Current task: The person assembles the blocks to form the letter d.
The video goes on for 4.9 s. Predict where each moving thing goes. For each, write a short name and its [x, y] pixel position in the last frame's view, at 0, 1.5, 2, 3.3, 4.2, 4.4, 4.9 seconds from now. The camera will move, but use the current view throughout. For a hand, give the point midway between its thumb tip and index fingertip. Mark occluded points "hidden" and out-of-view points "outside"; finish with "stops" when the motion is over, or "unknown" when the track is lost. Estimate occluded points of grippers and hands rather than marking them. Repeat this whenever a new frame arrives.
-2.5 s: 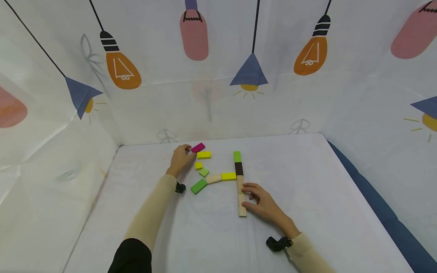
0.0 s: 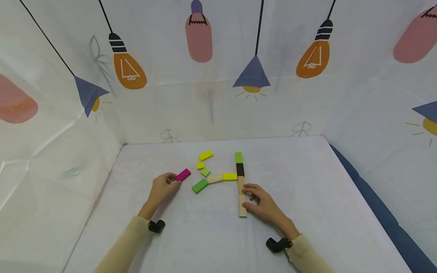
magenta rectangular block: [183, 175] [180, 182] [183, 193] [190, 200] stops
left hand: [177, 181] [181, 184] [184, 194] [192, 197] stops

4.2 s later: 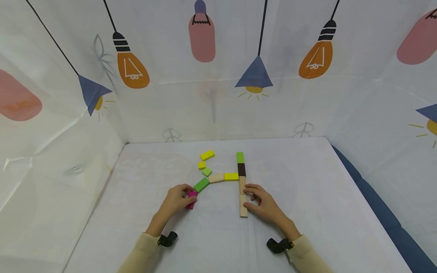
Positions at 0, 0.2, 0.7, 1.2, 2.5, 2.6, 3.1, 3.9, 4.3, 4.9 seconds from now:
left hand: [194, 197] [195, 198] [195, 198] [195, 198] [195, 172] [196, 168] [202, 154] [208, 154] stops

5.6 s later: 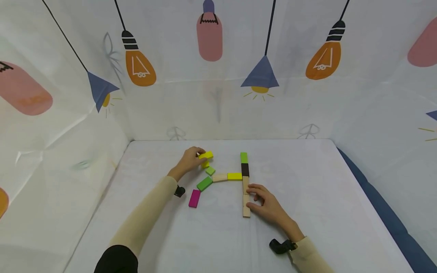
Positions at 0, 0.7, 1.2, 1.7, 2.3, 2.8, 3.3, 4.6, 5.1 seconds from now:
long yellow block: [206, 155] [205, 165] [208, 176] [208, 188] [210, 205] [209, 211] stops
left hand: [205, 157] [205, 168] [208, 179] [208, 192] [210, 210] [210, 215] [208, 217] [202, 216] [200, 215]

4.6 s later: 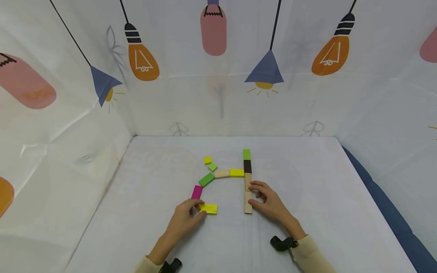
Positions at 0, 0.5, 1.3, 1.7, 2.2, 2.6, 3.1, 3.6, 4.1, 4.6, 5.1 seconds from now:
left hand: [204, 212] [202, 212] [192, 200] [194, 201] [195, 204] [194, 203] [197, 183] [203, 181] [204, 183] stops

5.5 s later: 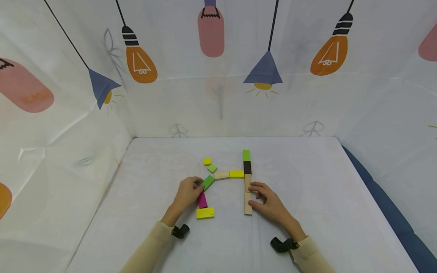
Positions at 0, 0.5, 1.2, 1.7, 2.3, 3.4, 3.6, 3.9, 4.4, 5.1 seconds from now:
long yellow block: [205, 213] [205, 213] [205, 213] [207, 216] [218, 214] [217, 210] stops
left hand: [204, 186] [204, 186] [198, 207] [202, 222] [213, 218] [211, 213] [211, 213] [214, 205] [211, 189] [205, 163]

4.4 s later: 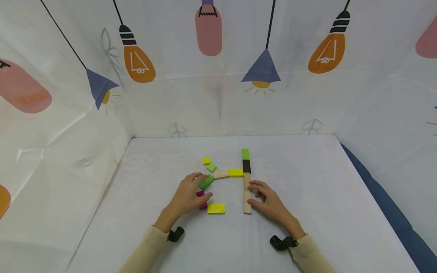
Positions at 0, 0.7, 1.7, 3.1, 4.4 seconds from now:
small yellow square block: [206, 161] [206, 161] [206, 160] [205, 174] [230, 206]
left hand: [210, 188] [204, 162] [205, 162] [203, 177] [229, 211]

